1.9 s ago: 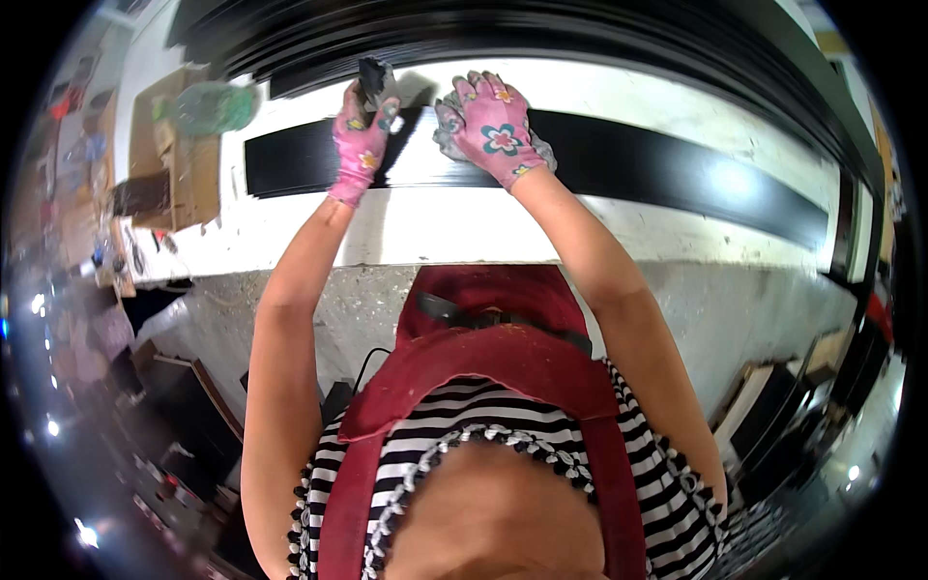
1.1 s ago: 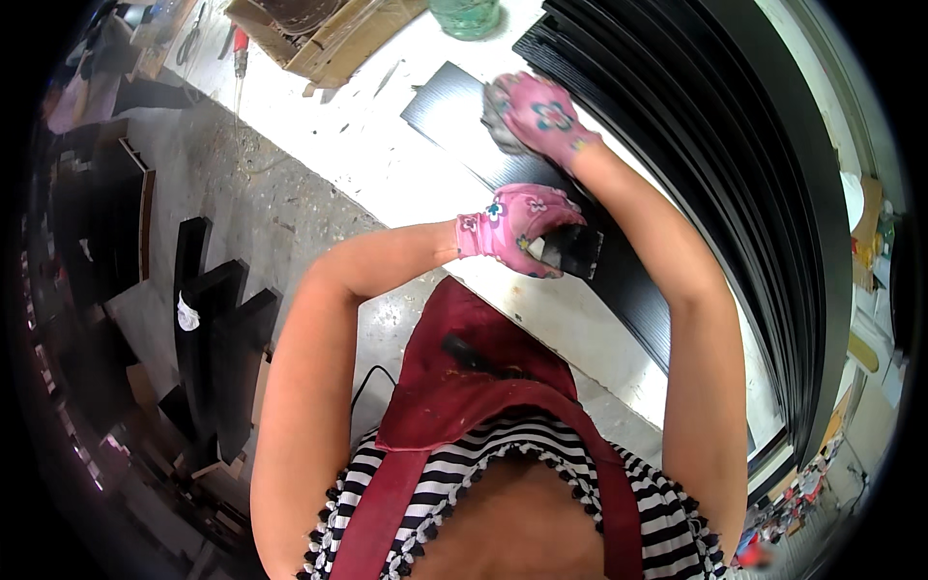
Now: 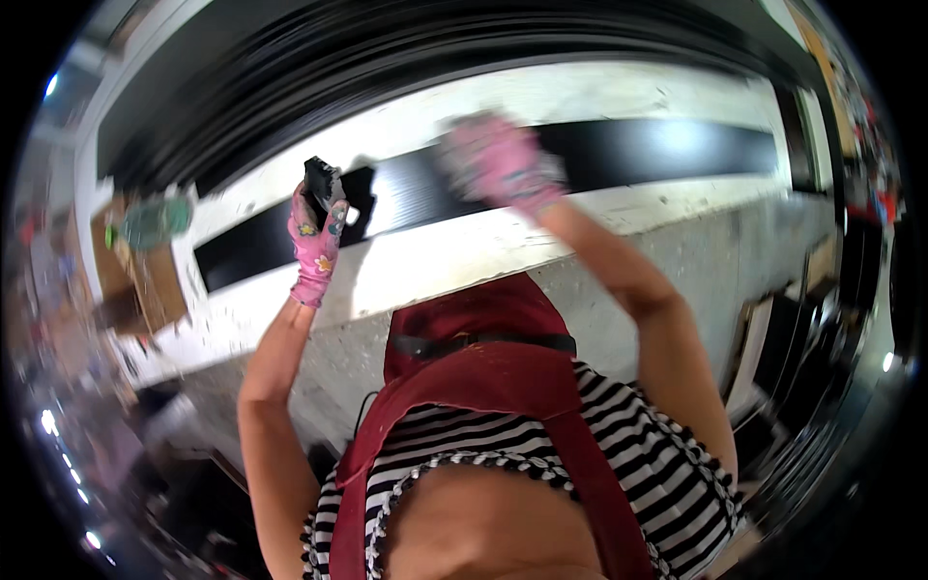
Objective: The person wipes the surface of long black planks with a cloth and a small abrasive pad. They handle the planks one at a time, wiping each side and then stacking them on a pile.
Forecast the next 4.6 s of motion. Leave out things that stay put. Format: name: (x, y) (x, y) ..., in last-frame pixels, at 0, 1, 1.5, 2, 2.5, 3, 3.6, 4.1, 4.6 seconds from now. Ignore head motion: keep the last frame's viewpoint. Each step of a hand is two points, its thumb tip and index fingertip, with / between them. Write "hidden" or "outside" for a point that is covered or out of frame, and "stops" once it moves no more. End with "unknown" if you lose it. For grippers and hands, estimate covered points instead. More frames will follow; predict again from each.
grey wiping cloth: (476, 159) (484, 184) (674, 161) (626, 169) (738, 164) (771, 148) (712, 133) (755, 152) (603, 165)
small abrasive pad: (319, 181) (332, 158) (339, 145) (474, 113) (450, 119) (459, 117) (469, 117) (473, 118) (461, 113)
left hand: (343, 200)/(319, 177) (350, 177)/(330, 153) (354, 163)/(339, 139) (489, 143)/(469, 113) (470, 148)/(439, 119) (483, 147)/(445, 118) (495, 147)/(457, 117) (498, 148)/(459, 120) (483, 141)/(450, 112)
right hand: (462, 162)/(459, 136) (429, 197)/(424, 176) (664, 160)/(674, 136) (641, 150)/(619, 125) (737, 156)/(745, 140) (766, 142)/(768, 130) (702, 125)/(705, 108) (765, 152)/(770, 143) (590, 185)/(583, 160)

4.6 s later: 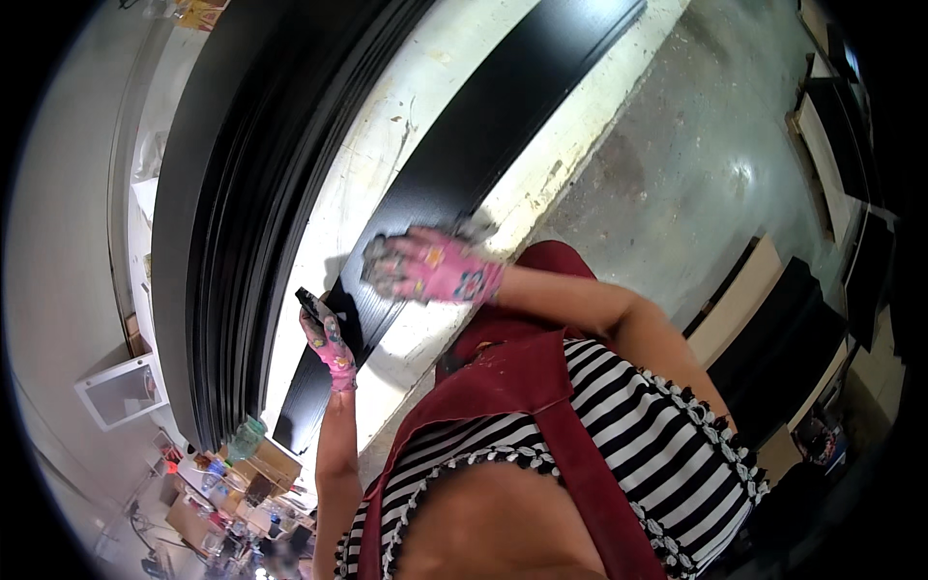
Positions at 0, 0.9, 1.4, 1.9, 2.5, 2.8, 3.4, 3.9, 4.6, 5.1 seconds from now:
grey wiping cloth: (410, 254) (436, 226) (434, 225) (626, 28) (541, 33) (415, 289) (396, 312) (445, 296) (452, 294) (452, 294)
small abrasive pad: (309, 303) (329, 256) (326, 255) (326, 259) (334, 260) (319, 256) (420, 290) (528, 183) (487, 180) (499, 172)
left hand: (330, 315)/(309, 298) (349, 271)/(331, 256) (349, 269)/(330, 253) (348, 277)/(328, 260) (351, 274)/(332, 258) (340, 272)/(324, 249) (446, 311)/(409, 275) (468, 331)/(444, 296) (466, 329)/(454, 299) (466, 329)/(454, 299)
right hand: (412, 284)/(381, 282) (452, 252)/(428, 236) (447, 240)/(422, 232) (631, 8)/outside (496, 40)/(482, 26) (424, 320)/(397, 318) (434, 321)/(415, 265) (520, 204)/(523, 154) (490, 196)/(485, 149) (494, 190)/(494, 144)

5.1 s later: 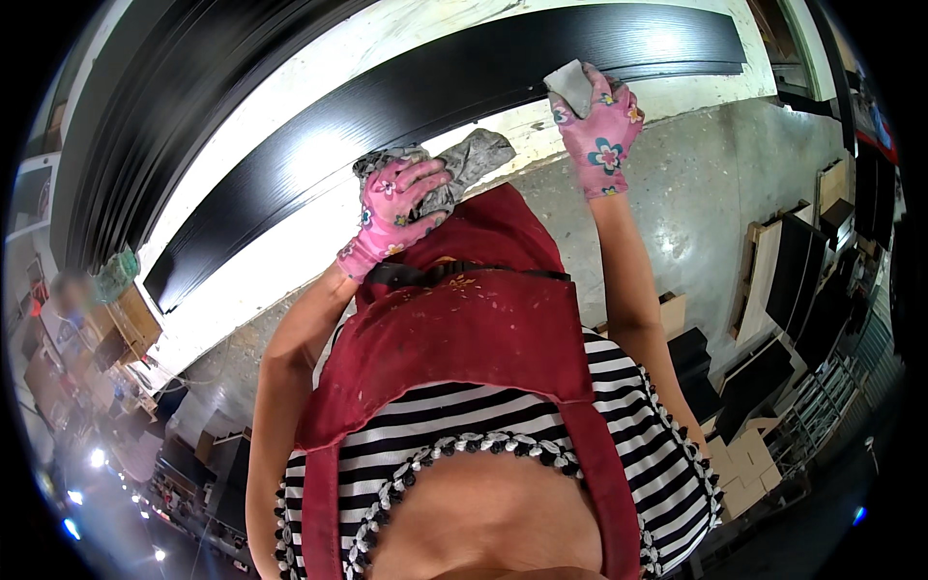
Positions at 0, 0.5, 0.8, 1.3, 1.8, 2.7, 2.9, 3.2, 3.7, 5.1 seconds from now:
grey wiping cloth: (445, 171) (445, 170) (401, 165) (331, 114) (329, 107) (329, 107) (329, 107) (330, 108) (329, 103) (313, 162)
small abrasive pad: (568, 87) (567, 84) (575, 84) (526, 94) (568, 83) (572, 87) (548, 90) (552, 91) (628, 13) outside
left hand: (438, 215)/(446, 176) (437, 215)/(444, 181) (383, 206)/(383, 178) (338, 120)/(322, 98) (336, 118)/(317, 95) (336, 120)/(319, 97) (336, 120)/(319, 97) (336, 120)/(320, 95) (337, 121)/(311, 81) (325, 182)/(307, 130)
right hand: (552, 99)/(581, 64) (553, 97)/(581, 64) (556, 94)/(590, 64) (513, 109)/(539, 70) (550, 97)/(583, 63) (556, 94)/(591, 69) (536, 103)/(571, 70) (537, 103)/(570, 73) outside outside

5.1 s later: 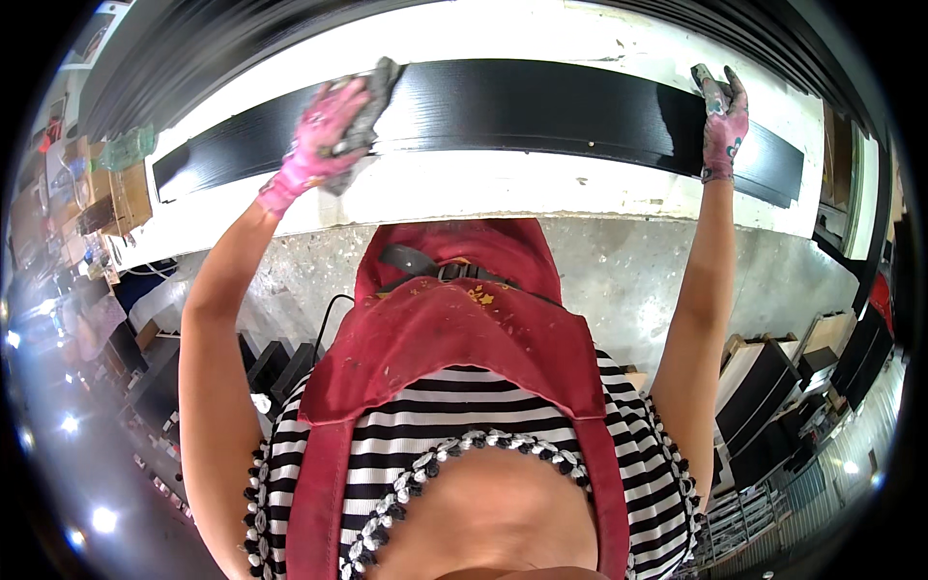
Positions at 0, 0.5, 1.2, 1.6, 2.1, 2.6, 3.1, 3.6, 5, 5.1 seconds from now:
grey wiping cloth: (362, 123) (590, 105) (365, 112) (324, 103) (321, 103) (332, 100) (343, 90) (347, 117) (262, 136) (239, 141)
small abrasive pad: (706, 83) (708, 87) (658, 72) (647, 102) (696, 109) (676, 83) (727, 95) (711, 124) (736, 128) (738, 131)
long black plank: (478, 104) (478, 104) (478, 104) (513, 110) (507, 109) (497, 100) (507, 105) (474, 120) (325, 122) (315, 126)
left hand: (365, 146)/(369, 91) (598, 134)/(607, 81) (357, 153)/(375, 68) (324, 130)/(338, 69) (327, 121)/(332, 75) (337, 130)/(347, 63) (329, 122)/(329, 82) (340, 143)/(331, 114) (260, 137)/(248, 110) (236, 145)/(222, 124)
right hand: (708, 82)/(725, 71) (711, 81)/(727, 68) (656, 70)/(689, 56) (644, 101)/(688, 93) (707, 122)/(722, 111) (674, 83)/(707, 78) (729, 111)/(761, 104) (709, 136)/(754, 126) (744, 130)/(768, 124) (744, 128)/(769, 124)

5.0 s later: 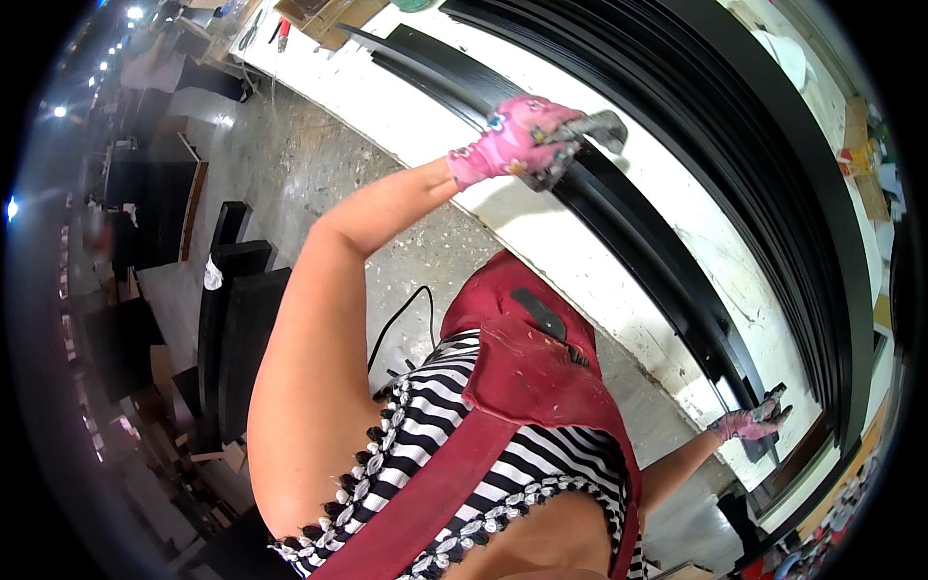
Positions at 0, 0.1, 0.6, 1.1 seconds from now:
grey wiping cloth: (571, 145) (540, 118) (451, 81) (472, 81)
long black plank: (609, 191) (603, 186) (593, 184) (562, 149)
left hand: (572, 145)/(584, 118) (534, 116)/(546, 91) (469, 67)/(474, 45) (473, 77)/(476, 49)

